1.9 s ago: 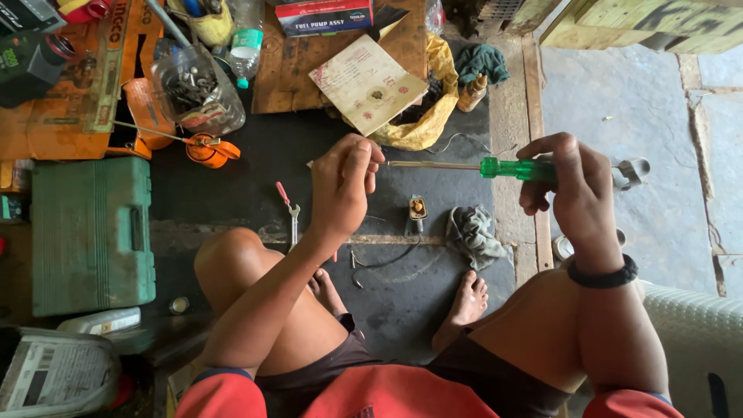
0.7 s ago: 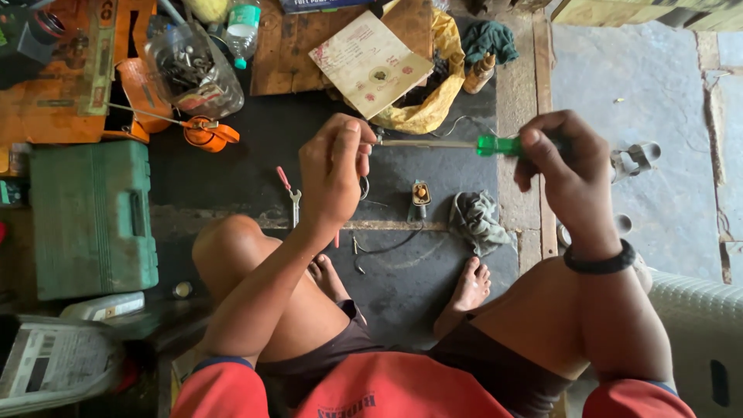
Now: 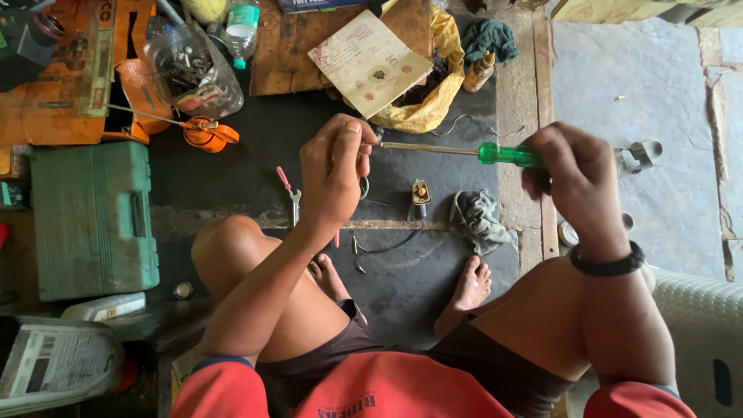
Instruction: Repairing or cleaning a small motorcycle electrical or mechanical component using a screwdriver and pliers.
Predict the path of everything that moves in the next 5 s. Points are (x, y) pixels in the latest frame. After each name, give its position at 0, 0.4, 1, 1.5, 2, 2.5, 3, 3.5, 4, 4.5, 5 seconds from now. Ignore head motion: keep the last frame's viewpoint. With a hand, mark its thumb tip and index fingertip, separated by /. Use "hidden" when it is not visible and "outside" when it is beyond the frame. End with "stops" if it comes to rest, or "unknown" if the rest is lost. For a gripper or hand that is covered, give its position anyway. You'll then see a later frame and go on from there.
right hand: (547, 133)/(525, 155) (531, 141)/(522, 140) (515, 155)/(527, 144) (516, 167)/(534, 151) (529, 147)/(526, 144) (542, 142)/(528, 149) (525, 162)/(538, 146) (520, 165)/(529, 144) (548, 137)/(530, 147) (547, 138)/(529, 148) (518, 166)/(535, 151)

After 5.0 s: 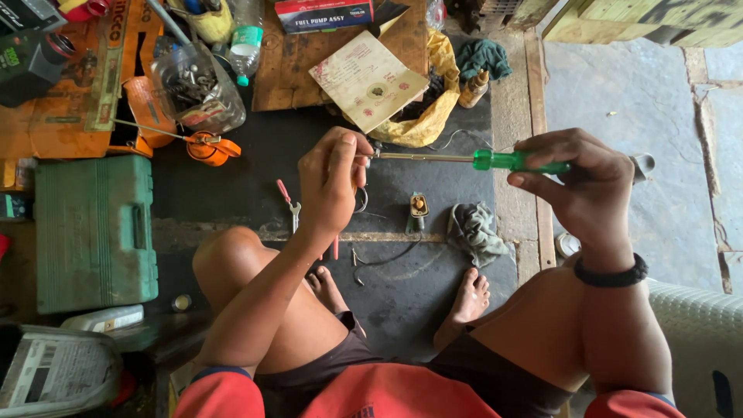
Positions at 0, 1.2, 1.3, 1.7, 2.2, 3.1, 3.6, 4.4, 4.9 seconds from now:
green-handled screwdriver: (477, 159) (480, 158) (478, 156) (476, 167) (473, 153) (483, 162) (483, 167) (480, 175) (487, 169)
right hand: (514, 178)/(529, 164) (529, 159)/(530, 148) (517, 174)/(532, 154) (534, 149)/(515, 154) (516, 162)/(528, 152) (544, 151)/(534, 155) (542, 149)/(528, 155) (525, 148)/(514, 156) (540, 156)/(522, 161)

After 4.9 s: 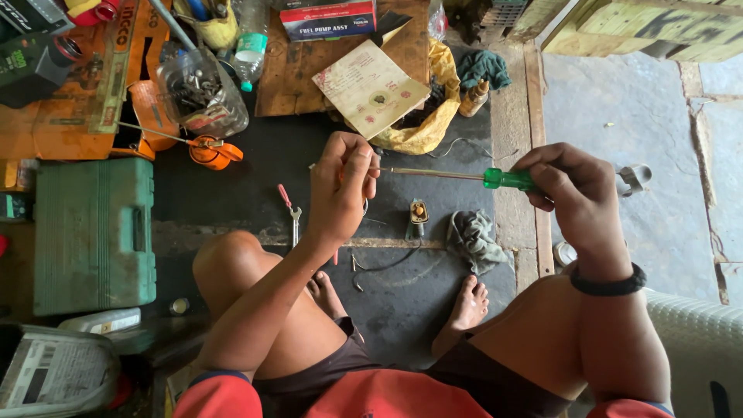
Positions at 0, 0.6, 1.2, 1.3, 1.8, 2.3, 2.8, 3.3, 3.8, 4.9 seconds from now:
green-handled screwdriver: (488, 178) (481, 174) (474, 172) (477, 171) (476, 171) (479, 182) (481, 185) (480, 189) (478, 190) (477, 194)
left hand: (364, 146)/(370, 158) (357, 143)/(363, 154) (351, 139)/(357, 150) (351, 139)/(357, 151) (347, 139)/(355, 148) (355, 143)/(362, 153) (361, 146)/(367, 157) (362, 148)/(369, 156) (357, 145)/(364, 153) (365, 148)/(366, 159)
right hand: (540, 166)/(522, 170) (526, 177)/(531, 169) (531, 157)/(507, 160) (520, 168)/(508, 163) (492, 193)/(509, 165) (500, 189)/(502, 173) (490, 203)/(500, 177) (487, 201)/(490, 179) (484, 202)/(495, 184) (490, 203)/(481, 189)

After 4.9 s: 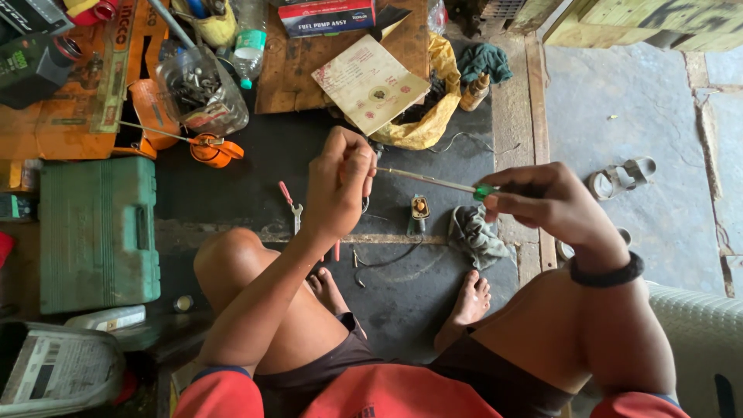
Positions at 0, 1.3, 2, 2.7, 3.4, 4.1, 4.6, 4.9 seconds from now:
green-handled screwdriver: (478, 192) (476, 188) (482, 193) (474, 182) (472, 174) (481, 174) stops
left hand: (364, 147)/(365, 157) (359, 146)/(362, 155) (368, 149)/(368, 160) (352, 139)/(356, 150) (344, 136)/(350, 145) (351, 139)/(356, 150) (358, 144)/(361, 153) (349, 140)/(354, 149)
right hand: (491, 200)/(482, 187) (480, 203)/(482, 180) (491, 203)/(482, 189) (491, 196)/(499, 181) (503, 181)/(502, 173) (521, 174)/(525, 164) (563, 154)/(534, 163) (518, 181)/(523, 169)

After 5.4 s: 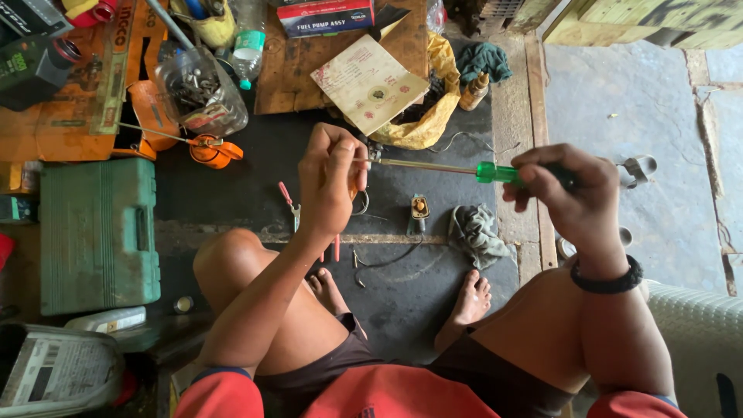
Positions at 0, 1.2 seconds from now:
right hand: (529, 167)/(521, 164) (540, 159)/(537, 154)

